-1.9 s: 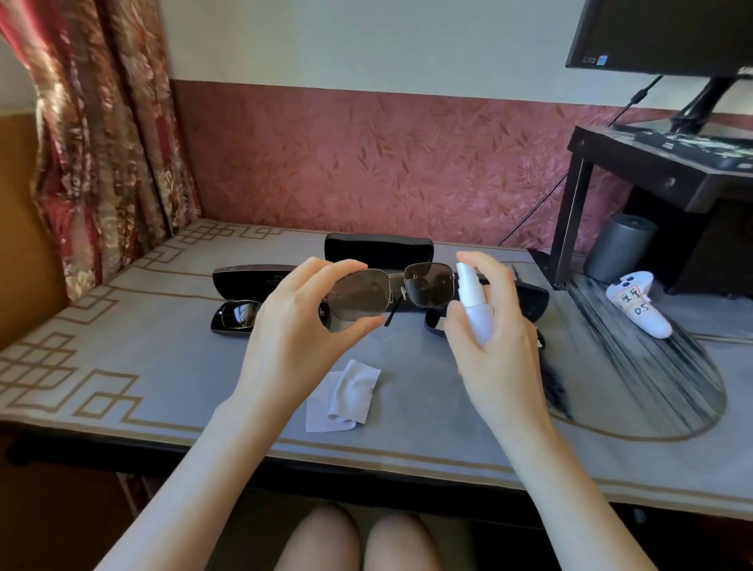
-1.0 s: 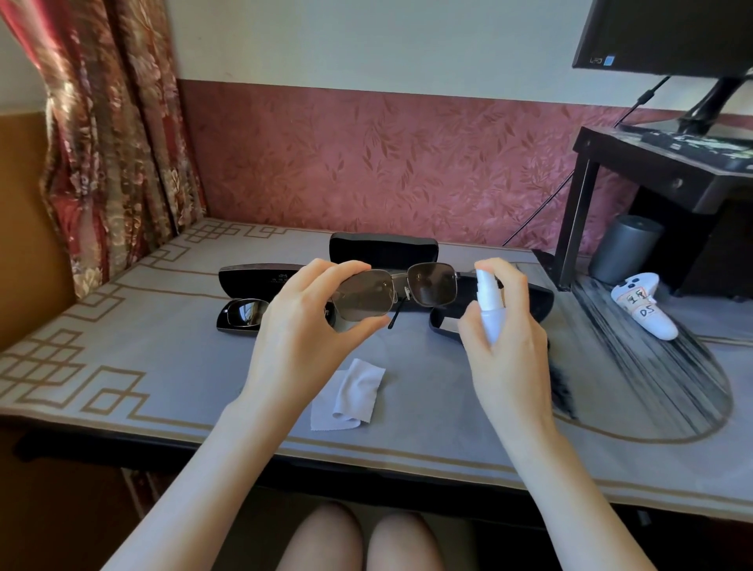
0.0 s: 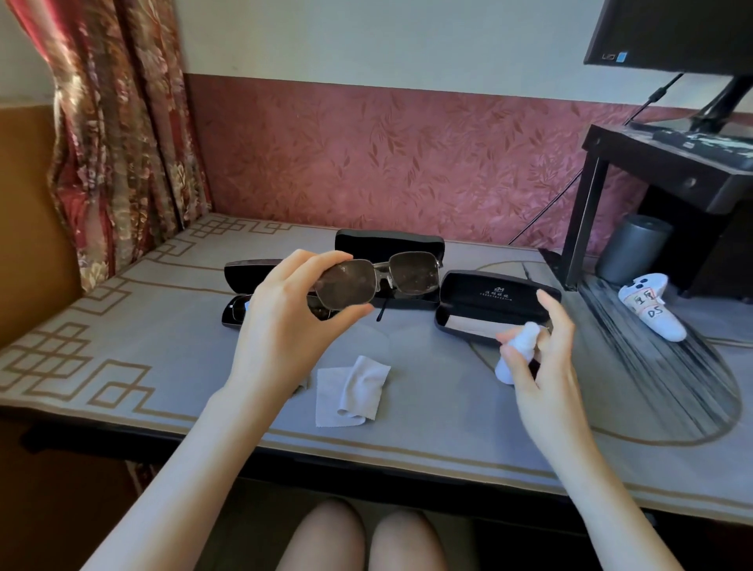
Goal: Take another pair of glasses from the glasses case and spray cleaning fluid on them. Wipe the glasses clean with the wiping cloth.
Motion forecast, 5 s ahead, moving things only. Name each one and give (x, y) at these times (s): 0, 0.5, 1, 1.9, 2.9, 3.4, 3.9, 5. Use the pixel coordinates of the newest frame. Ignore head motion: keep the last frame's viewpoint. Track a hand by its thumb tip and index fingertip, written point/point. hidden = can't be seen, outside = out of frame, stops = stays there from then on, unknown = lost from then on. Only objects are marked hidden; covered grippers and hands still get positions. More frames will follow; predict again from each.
metal-framed sunglasses: (382, 276) (357, 270) (327, 267) (330, 274) (343, 283) (346, 295) (322, 291) (353, 297)
small white spray bottle: (516, 353) (515, 352) (485, 367) stops
grey wiping cloth: hidden (283, 372) (283, 372) (380, 361) (399, 396) (401, 263) (351, 300) (395, 325)
left hand: (366, 305)/(352, 260) (342, 301)/(323, 254) (313, 299)/(294, 253) (317, 306)/(300, 258) (326, 313)/(312, 266) (325, 325)/(318, 275) (315, 320)/(307, 269) (334, 327)/(325, 270)
right hand: (509, 344)/(532, 294) (505, 355)/(529, 309) (359, 376)/(341, 366) (391, 339)/(391, 342) (390, 375)/(394, 368) (422, 233)/(421, 236) (408, 295)/(412, 301) (400, 335)/(385, 313)

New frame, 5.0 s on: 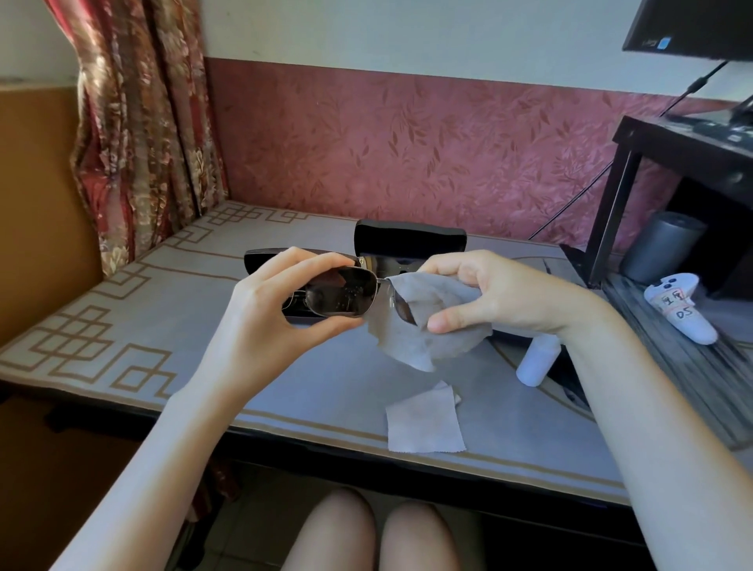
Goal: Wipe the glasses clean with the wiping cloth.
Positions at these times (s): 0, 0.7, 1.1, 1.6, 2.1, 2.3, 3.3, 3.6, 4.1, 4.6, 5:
metal-framed sunglasses: (380, 288) (386, 280) (384, 286) (383, 285) (356, 287) (364, 289) (388, 286) (386, 284) (407, 286) (392, 288) (391, 281)
grey wiping cloth: (426, 318) (425, 312) (436, 317) (425, 308) (401, 299) (410, 303) (387, 292) (384, 290) (364, 303) (350, 308) (348, 305)
left hand: (360, 318)/(352, 260) (367, 313)/(356, 257) (369, 317)/(356, 259) (373, 317)/(366, 262) (373, 317)/(367, 261) (374, 321)/(370, 265) (368, 309)/(352, 257) (368, 330)/(343, 243) (380, 286)/(384, 274) (362, 320)/(368, 275) (370, 244)/(327, 277)
right hand: (426, 329)/(410, 305) (416, 272)/(394, 280) (439, 331)/(411, 295) (409, 263)/(449, 300) (370, 286)/(410, 290) (382, 290)/(384, 292) (428, 320)/(425, 266) (428, 317)/(426, 263) (424, 317)/(424, 260) (431, 321)/(432, 266) (429, 317)/(433, 259)

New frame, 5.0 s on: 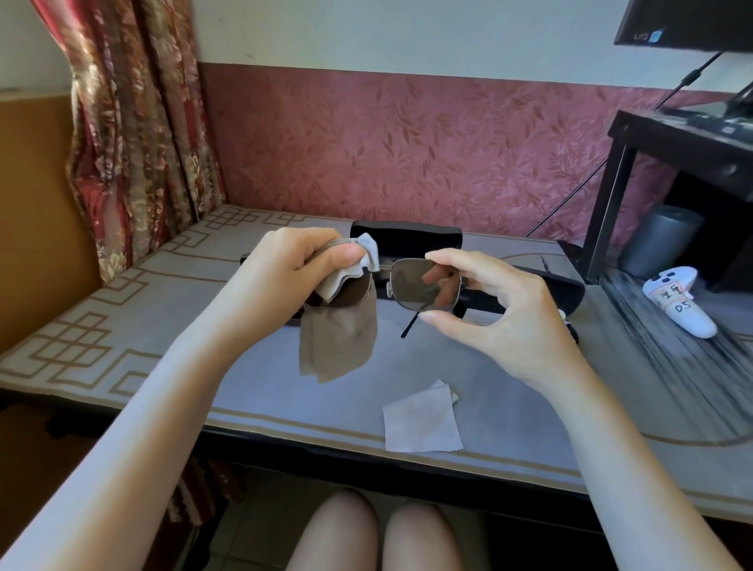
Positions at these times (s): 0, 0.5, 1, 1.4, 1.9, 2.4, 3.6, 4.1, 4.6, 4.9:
metal-framed sunglasses: (384, 281) (394, 286) (393, 282) (396, 288) (392, 288) (404, 282) (390, 283) (374, 285) (365, 278) (367, 280)
grey wiping cloth: (340, 306) (343, 309) (335, 296) (355, 309) (358, 304) (311, 228) (367, 364) stops
white wiping cloth: (421, 420) (421, 420) (421, 420) (421, 420) (421, 420) (421, 420) (421, 420) (421, 420) (418, 424) (434, 363)
left hand: (361, 245)/(320, 278) (366, 305)/(360, 280) (345, 264)/(353, 262) (385, 307)/(374, 287) (370, 260)/(342, 290) (296, 208)/(314, 211) (367, 319)/(353, 238) (351, 315)/(346, 259) (353, 314)/(334, 257) (346, 315)/(335, 258)
right hand: (422, 316)/(425, 258) (429, 320)/(434, 265) (434, 317)/(439, 258) (422, 324)/(428, 264) (426, 326)/(427, 269) (435, 318)/(442, 267) (429, 321)/(432, 264) (461, 311)/(460, 286) (405, 448)/(411, 433) (447, 327)/(443, 344)

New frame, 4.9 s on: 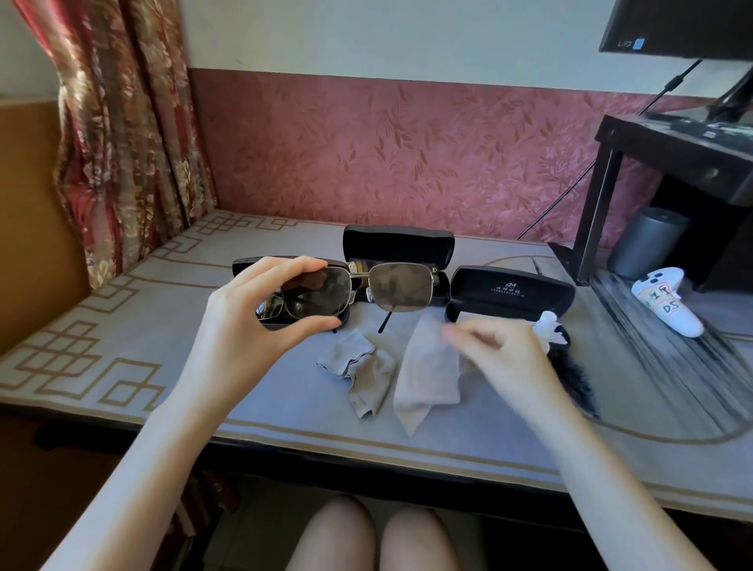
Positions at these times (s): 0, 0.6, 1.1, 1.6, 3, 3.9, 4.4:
metal-framed sunglasses: (360, 285) (359, 288) (367, 295) (364, 296) (382, 293) (389, 298) (391, 295)
white wiping cloth: (428, 367) (403, 303) (406, 318) (410, 317) (449, 311) (431, 321) (444, 310)
left hand: (339, 321)/(328, 263) (344, 322)/(333, 265) (355, 329)/(344, 271) (357, 330)/(350, 270) (357, 325)/(347, 264) (369, 335)/(359, 274) (364, 329)/(354, 270)
right hand: (441, 331)/(436, 347) (408, 301)/(392, 297) (376, 301)/(428, 315) (377, 315)/(425, 311) (439, 306)/(418, 298) (415, 339)/(414, 318) (433, 284)/(411, 292)

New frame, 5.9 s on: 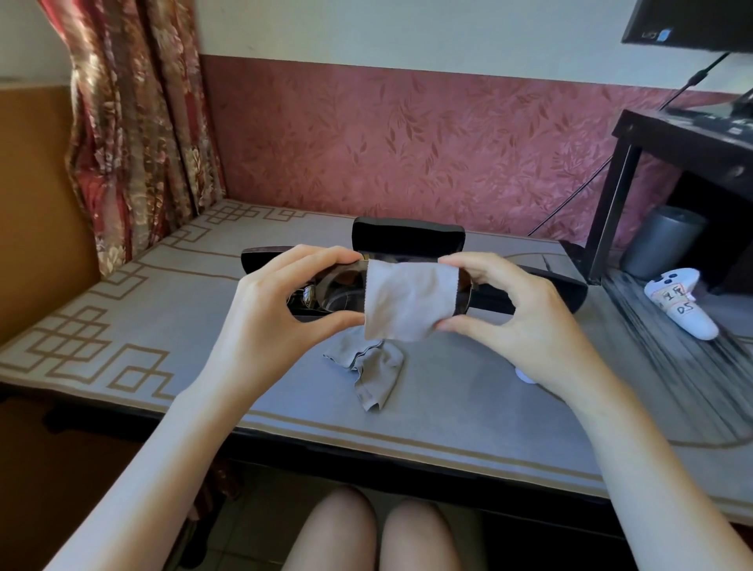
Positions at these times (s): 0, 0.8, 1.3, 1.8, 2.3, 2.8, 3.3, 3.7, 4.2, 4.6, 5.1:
metal-framed sunglasses: (388, 286) (443, 293) (417, 296) (401, 291) (416, 292) (408, 290) (411, 293) (410, 290) (407, 292) (422, 304) (406, 289)
white wiping cloth: (409, 299) (387, 303) (365, 314) (363, 280) (370, 306) (360, 280) (374, 310) (368, 285) (348, 305) (382, 308) (354, 282)
left hand: (366, 315)/(359, 257) (382, 294)/(395, 268) (362, 316)/(369, 289) (364, 256)/(335, 284) (391, 302)/(373, 298) (361, 287)/(364, 274) (406, 307)/(369, 312) (378, 280)/(347, 298) (348, 294)/(370, 286) (385, 290)/(385, 308) (349, 267)/(365, 275)
right hand: (435, 327)/(435, 265) (425, 329)/(435, 255) (429, 331)/(430, 268) (432, 326)/(438, 261) (436, 326)/(442, 261) (442, 328)/(447, 264) (437, 330)/(440, 264) (440, 326)/(445, 263) (447, 332)/(452, 268) (435, 343)/(437, 276) (447, 330)/(450, 267)

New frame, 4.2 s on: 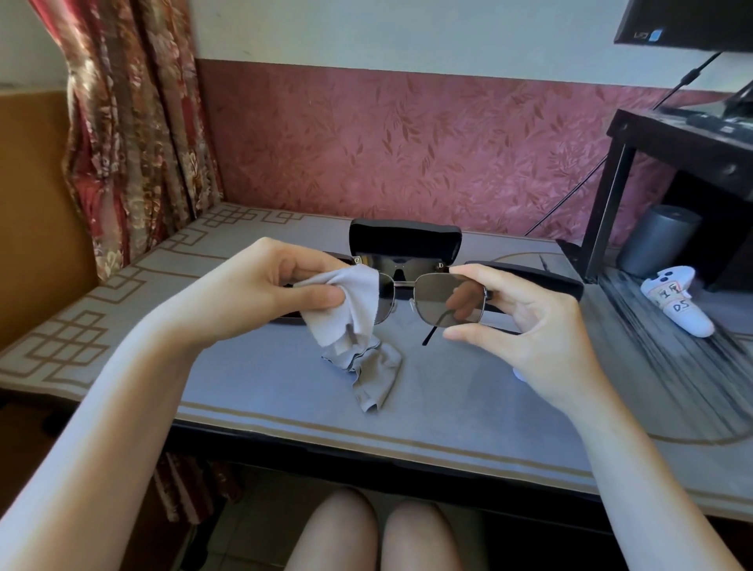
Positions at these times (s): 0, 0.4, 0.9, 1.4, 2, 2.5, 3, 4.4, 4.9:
metal-framed sunglasses: (404, 293) (418, 304) (402, 290) (447, 298) (433, 296) (403, 294) (414, 290) (432, 329) (428, 326)
white wiping cloth: (345, 306) (379, 309) (350, 284) (391, 314) (385, 319) (348, 292) (370, 305) (421, 301) (420, 300)
left hand: (344, 296)/(366, 287) (381, 291)/(382, 309) (345, 269)/(361, 277) (385, 320)/(385, 301) (392, 325)/(392, 307) (367, 275)/(340, 298) (379, 330)/(379, 272) (430, 296)/(427, 294) (420, 287)/(423, 302)
right hand: (443, 332)/(447, 269) (432, 343)/(432, 277) (443, 330)/(445, 268) (439, 332)/(441, 269) (427, 332)/(433, 263) (442, 335)/(446, 269) (451, 332)/(452, 270) (415, 339)/(425, 281) (421, 343)/(434, 286)

